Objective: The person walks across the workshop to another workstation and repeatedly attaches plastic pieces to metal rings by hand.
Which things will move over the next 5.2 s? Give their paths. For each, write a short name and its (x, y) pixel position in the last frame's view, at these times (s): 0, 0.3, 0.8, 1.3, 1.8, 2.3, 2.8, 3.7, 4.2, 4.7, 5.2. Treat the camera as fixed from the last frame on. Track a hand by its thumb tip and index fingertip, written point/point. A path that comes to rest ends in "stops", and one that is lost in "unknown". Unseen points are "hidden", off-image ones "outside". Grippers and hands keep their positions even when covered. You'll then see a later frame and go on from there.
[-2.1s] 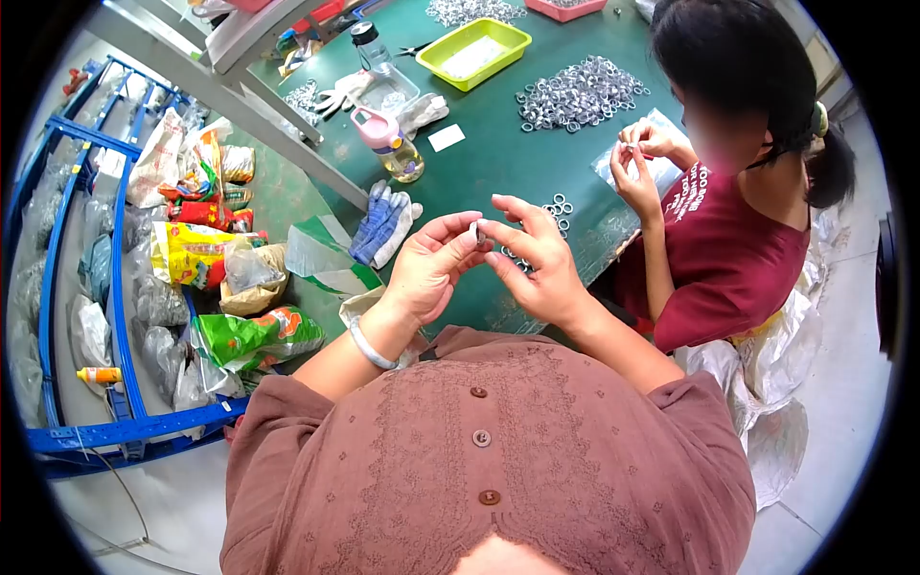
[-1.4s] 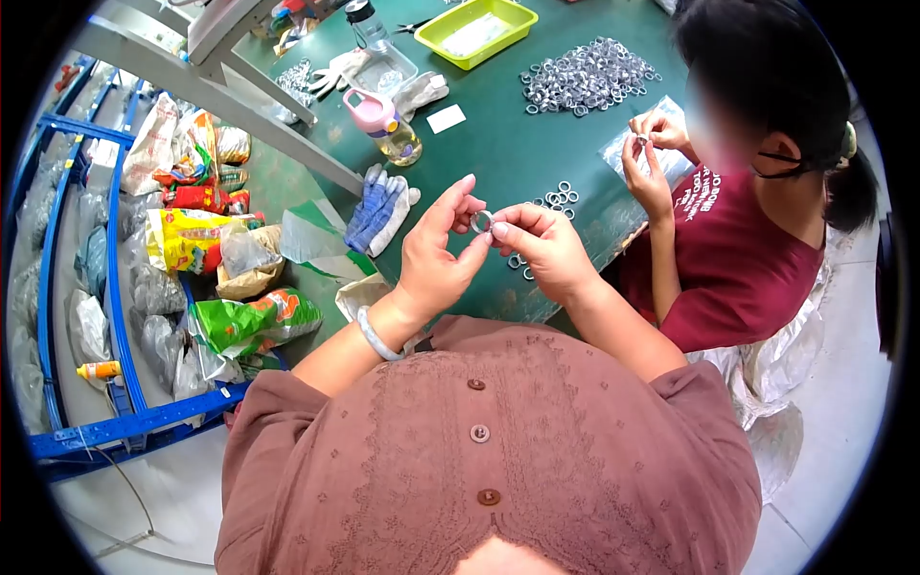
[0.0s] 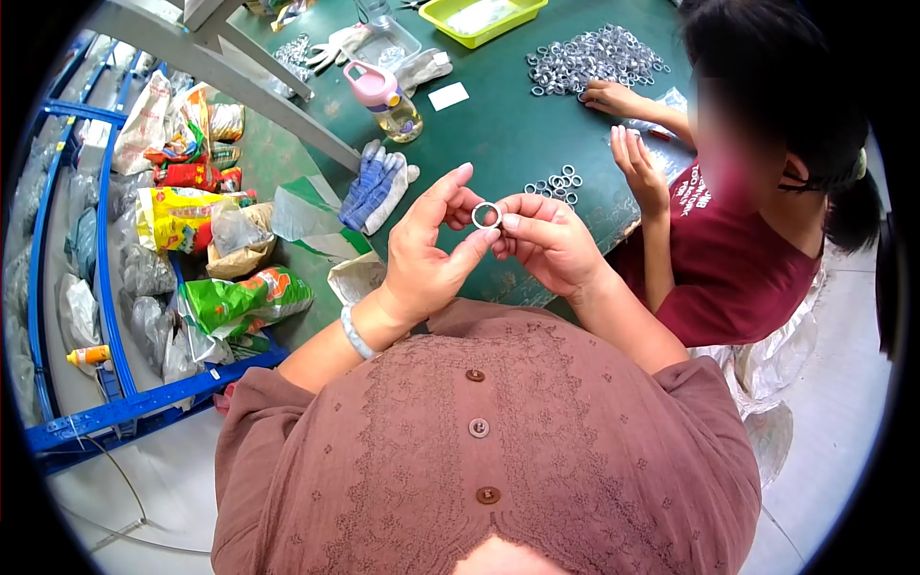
wide silver metal ring: (486, 216) (481, 213) (470, 213) (475, 233) (478, 232) (510, 185) (533, 138) (68, 488) hidden hidden hidden
left hand: (485, 234)/(470, 169) (481, 228)/(484, 192) (446, 205)/(473, 213) (451, 209)/(477, 232) (456, 209)/(477, 238) (434, 271)/(443, 284) (374, 374)/(377, 377) (308, 404)/(311, 405) (291, 441)/(296, 446) (117, 370)/(122, 368) (57, 289)/(58, 271)
right hand: (510, 215)/(495, 215) (502, 226)/(490, 223) (498, 233)/(491, 207) (485, 250)/(482, 215) (490, 241)/(476, 218) (507, 190)/(514, 186) (539, 143)/(542, 130) unknown

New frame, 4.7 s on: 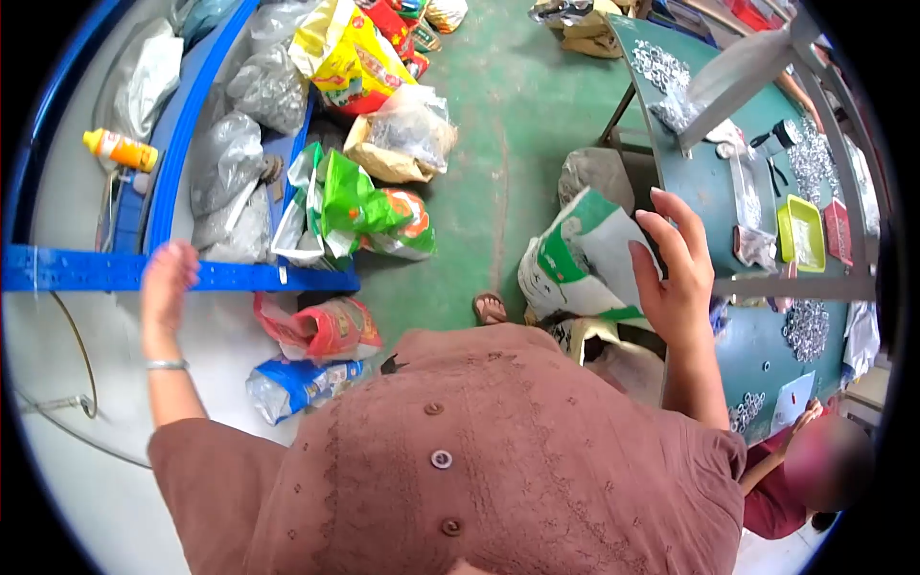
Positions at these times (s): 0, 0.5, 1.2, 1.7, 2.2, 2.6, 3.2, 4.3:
left hand: (174, 251)/(184, 247) outside outside outside unknown

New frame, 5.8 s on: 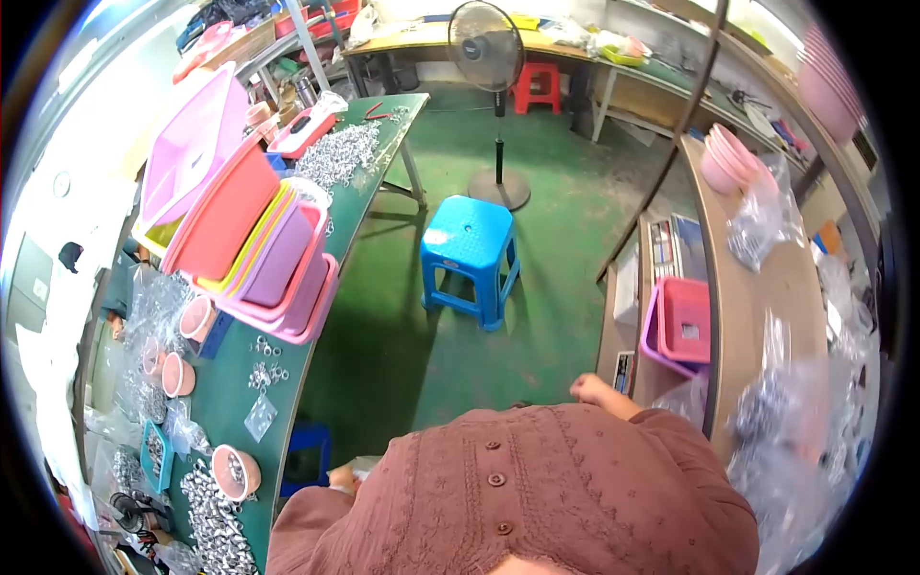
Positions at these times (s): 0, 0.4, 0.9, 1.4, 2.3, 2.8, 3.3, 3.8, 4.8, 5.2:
left hand: (358, 472)/(357, 471) (395, 393)/(396, 399) (394, 242)/(391, 247) (357, 208)/(349, 208) (360, 196)/(347, 191) (352, 173)/(344, 170) (344, 151)/(346, 151) (342, 152)/(344, 151) stops
right hand: (570, 392)/(572, 392) (554, 293)/(555, 292) (556, 201)/(558, 205) (386, 144)/(382, 144) (353, 159)/(350, 160) (345, 147)/(343, 148) (346, 150)/(344, 151) (345, 150)/(344, 151) (351, 146)/(347, 147) (354, 146)/(350, 148)

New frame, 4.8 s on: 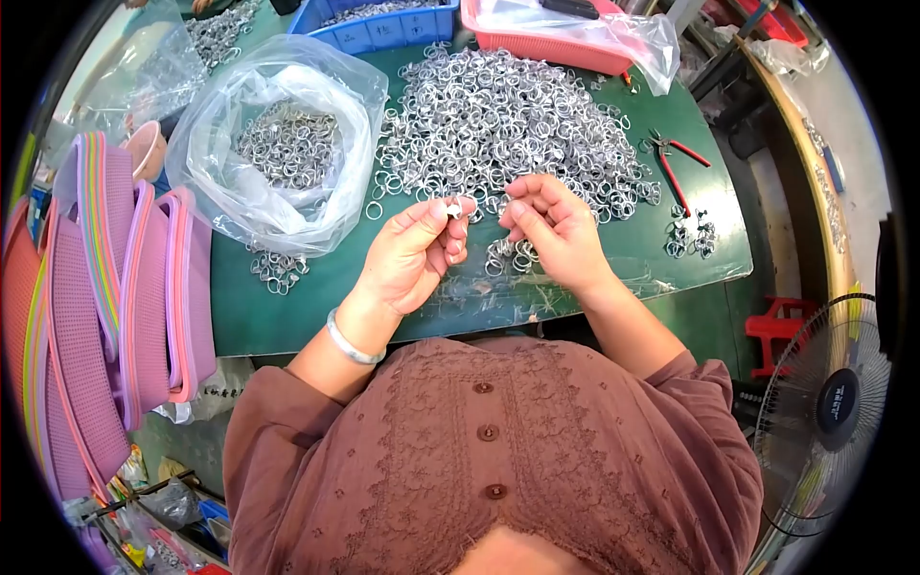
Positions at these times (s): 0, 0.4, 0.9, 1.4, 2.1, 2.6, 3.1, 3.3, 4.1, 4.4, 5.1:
silver ring with ornament: (454, 210) (446, 215) (422, 248) hidden hidden hidden hidden hidden hidden hidden hidden
silver ring with ornament: hidden hidden hidden (488, 201) (492, 223) (486, 226) (469, 230) (467, 233) hidden hidden hidden
left hand: (441, 204)/(468, 205) (437, 209)/(463, 210) (415, 225)/(444, 223) (440, 228)/(458, 225) (475, 233)/(488, 228) (473, 232)/(481, 229) (457, 228)/(475, 227) (456, 229)/(476, 228) (435, 244)/(451, 242) (461, 236)/(467, 237) (464, 238)/(471, 233)
right hand: (518, 208)/(509, 192) (528, 208)/(520, 197) (489, 212)/(486, 207) (494, 200)/(491, 196) (496, 221)/(489, 220) (499, 219)/(494, 202) (509, 214)/(499, 196) (513, 212)/(501, 196) (489, 215)/(485, 214) (479, 221)/(475, 223) (488, 242)/(485, 233)

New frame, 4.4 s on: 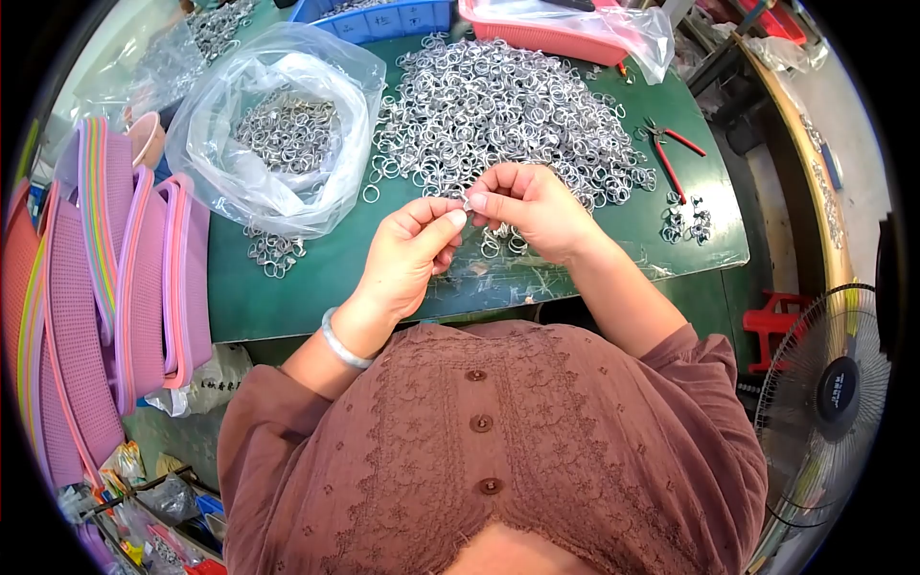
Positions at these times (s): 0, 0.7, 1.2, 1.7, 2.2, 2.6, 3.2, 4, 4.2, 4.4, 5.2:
silver ring with ornament: (467, 203) (472, 212) (455, 209) (444, 216) hidden hidden hidden hidden hidden hidden hidden
silver ring with ornament: hidden hidden hidden hidden hidden (460, 193) (474, 211) (465, 211) (462, 215) (456, 218) hidden
left hand: (457, 214)/(463, 215) (460, 215)/(467, 211) (446, 212)/(465, 206) (438, 217)/(460, 211) (424, 222)/(441, 226) (433, 226)/(443, 226) (456, 217)/(466, 210) (452, 215)/(465, 208) (450, 216)/(464, 211) (443, 219)/(460, 211) (435, 229)/(445, 231)
right hand: (475, 199)/(471, 202) (484, 219)/(481, 211) (499, 204)/(491, 198) (503, 195)/(501, 189) (470, 201)/(468, 191) (468, 194)/(470, 193) (476, 203)/(473, 212) (492, 204)/(482, 209) (494, 205)/(485, 205) (492, 205)/(486, 203) (469, 210)/(464, 196)

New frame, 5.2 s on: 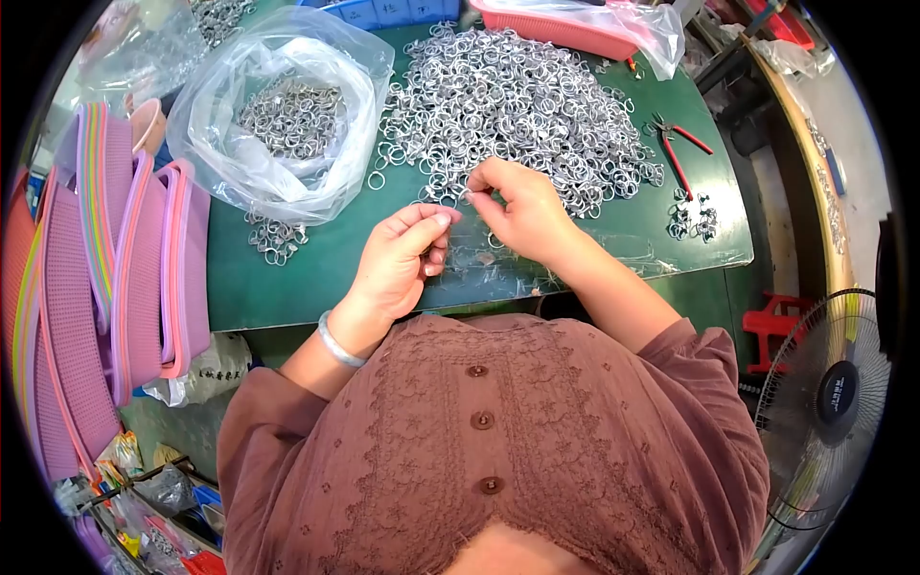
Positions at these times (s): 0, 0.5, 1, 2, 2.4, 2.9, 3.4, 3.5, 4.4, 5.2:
silver ring with ornament: (464, 194) (478, 209) (473, 214) (461, 212) (439, 222) hidden hidden hidden hidden hidden
silver ring with ornament: hidden hidden hidden hidden hidden hidden (471, 192) (474, 194) (476, 200) (461, 209)
left hand: (443, 216)/(453, 218) (468, 219)/(472, 218) (466, 212)/(470, 227) (453, 217)/(464, 208) (439, 219)/(456, 211) (432, 222)/(445, 219) (460, 204)/(470, 197) (462, 205)/(473, 198) (468, 213)/(472, 207) (460, 212)/(460, 217)
right hand: (477, 197)/(473, 183) (493, 209)/(487, 167) (492, 224)/(480, 188) (516, 193)/(514, 160) (505, 187)/(499, 176) (479, 181)/(473, 176) (482, 190)/(470, 189) (486, 195)/(470, 190) (489, 206)/(476, 199) (472, 207)/(461, 207)

